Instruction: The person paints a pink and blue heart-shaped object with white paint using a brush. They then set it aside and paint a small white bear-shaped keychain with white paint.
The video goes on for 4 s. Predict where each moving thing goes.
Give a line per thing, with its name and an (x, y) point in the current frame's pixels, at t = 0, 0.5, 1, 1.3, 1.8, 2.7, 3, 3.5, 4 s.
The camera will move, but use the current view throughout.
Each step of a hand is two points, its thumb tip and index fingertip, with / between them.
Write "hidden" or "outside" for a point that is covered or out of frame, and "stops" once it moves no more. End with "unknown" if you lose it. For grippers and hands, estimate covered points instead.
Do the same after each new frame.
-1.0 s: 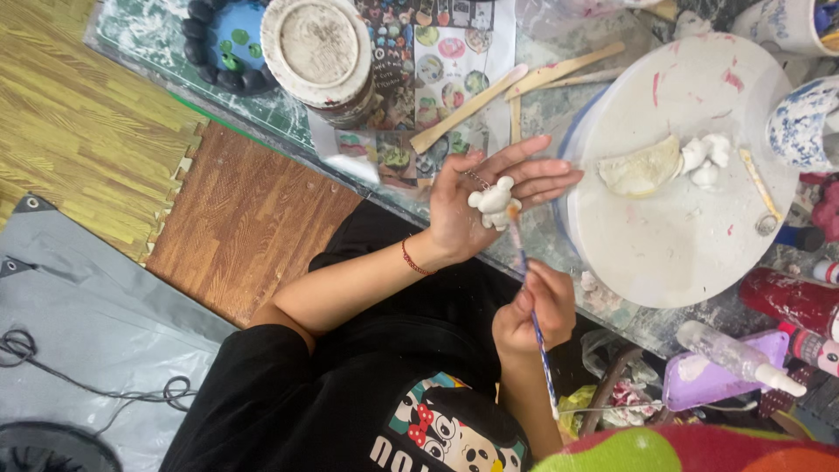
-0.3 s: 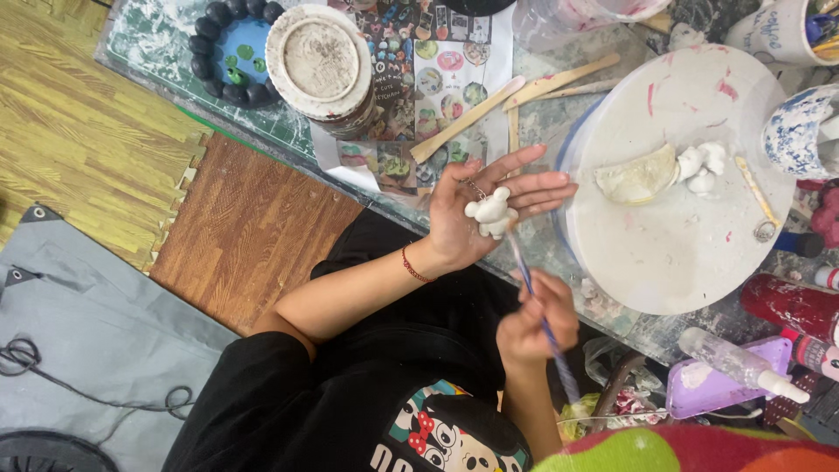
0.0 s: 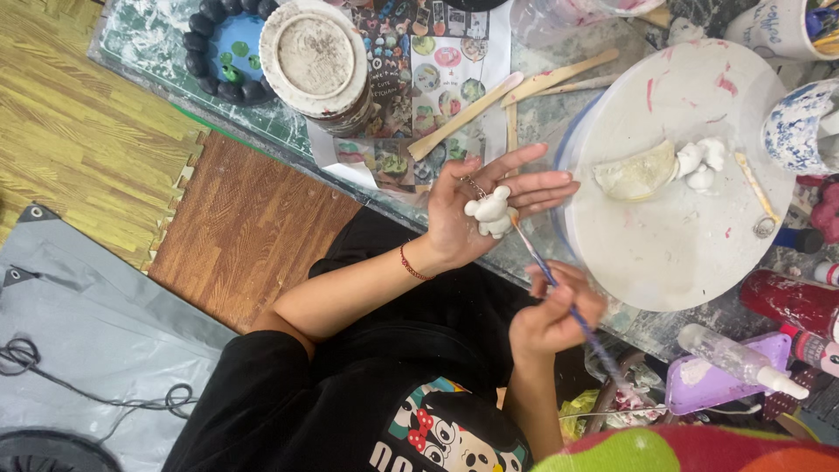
white bear keychain: (490, 211) (494, 213) (496, 221) (493, 220) (492, 211) (486, 203) (486, 188) (496, 188) (505, 202)
blue-handled paintbrush: (574, 311) (599, 305) (638, 299) (638, 296) (533, 317) (635, 273) (739, 41) (697, 180) (544, 306)
left hand: (478, 159)/(548, 148) (482, 160)/(548, 154) (483, 162)/(555, 167) (478, 161)/(550, 164) (477, 160)/(546, 157) (465, 156)/(532, 134) (461, 142)/(514, 109) (468, 136)/(535, 99) (486, 149)/(560, 124)
right hand: (568, 289)/(567, 281) (596, 286)/(589, 280) (639, 284)/(624, 274) (636, 282)/(617, 273) (525, 301)/(538, 284) (653, 273)/(632, 262) (704, 9)/(714, 1) (735, 180)/(731, 167) (533, 288)/(547, 277)

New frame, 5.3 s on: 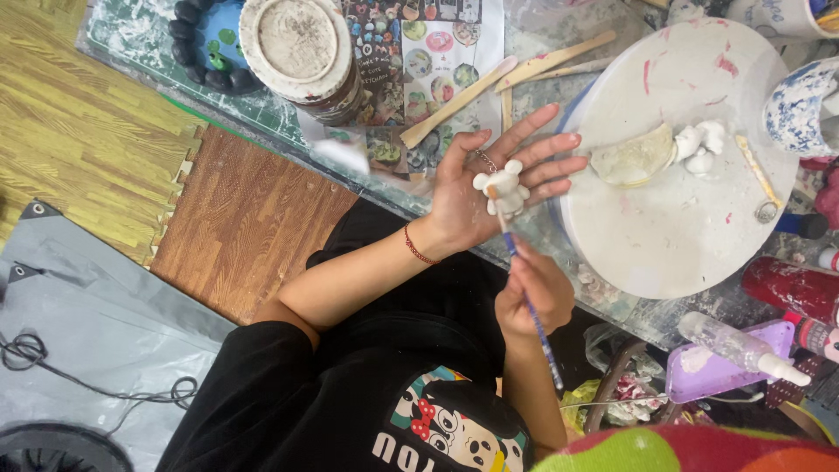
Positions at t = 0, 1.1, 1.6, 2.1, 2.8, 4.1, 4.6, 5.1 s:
blue-handled paintbrush: (526, 291) (530, 301) (556, 307) (535, 301) (528, 302) (512, 298) stops
left hand: (483, 132)/(554, 113) (486, 131)/(554, 115) (486, 135)/(555, 121) (493, 144)/(559, 133) (498, 145)/(562, 130) (490, 138)/(552, 122) stops
right hand: (520, 270)/(531, 258) (523, 280)/(532, 268) (546, 281)/(550, 265) (522, 275)/(528, 259) (513, 271)/(521, 256) (502, 272)/(509, 258) (509, 272)/(518, 261) (504, 281)/(513, 263)

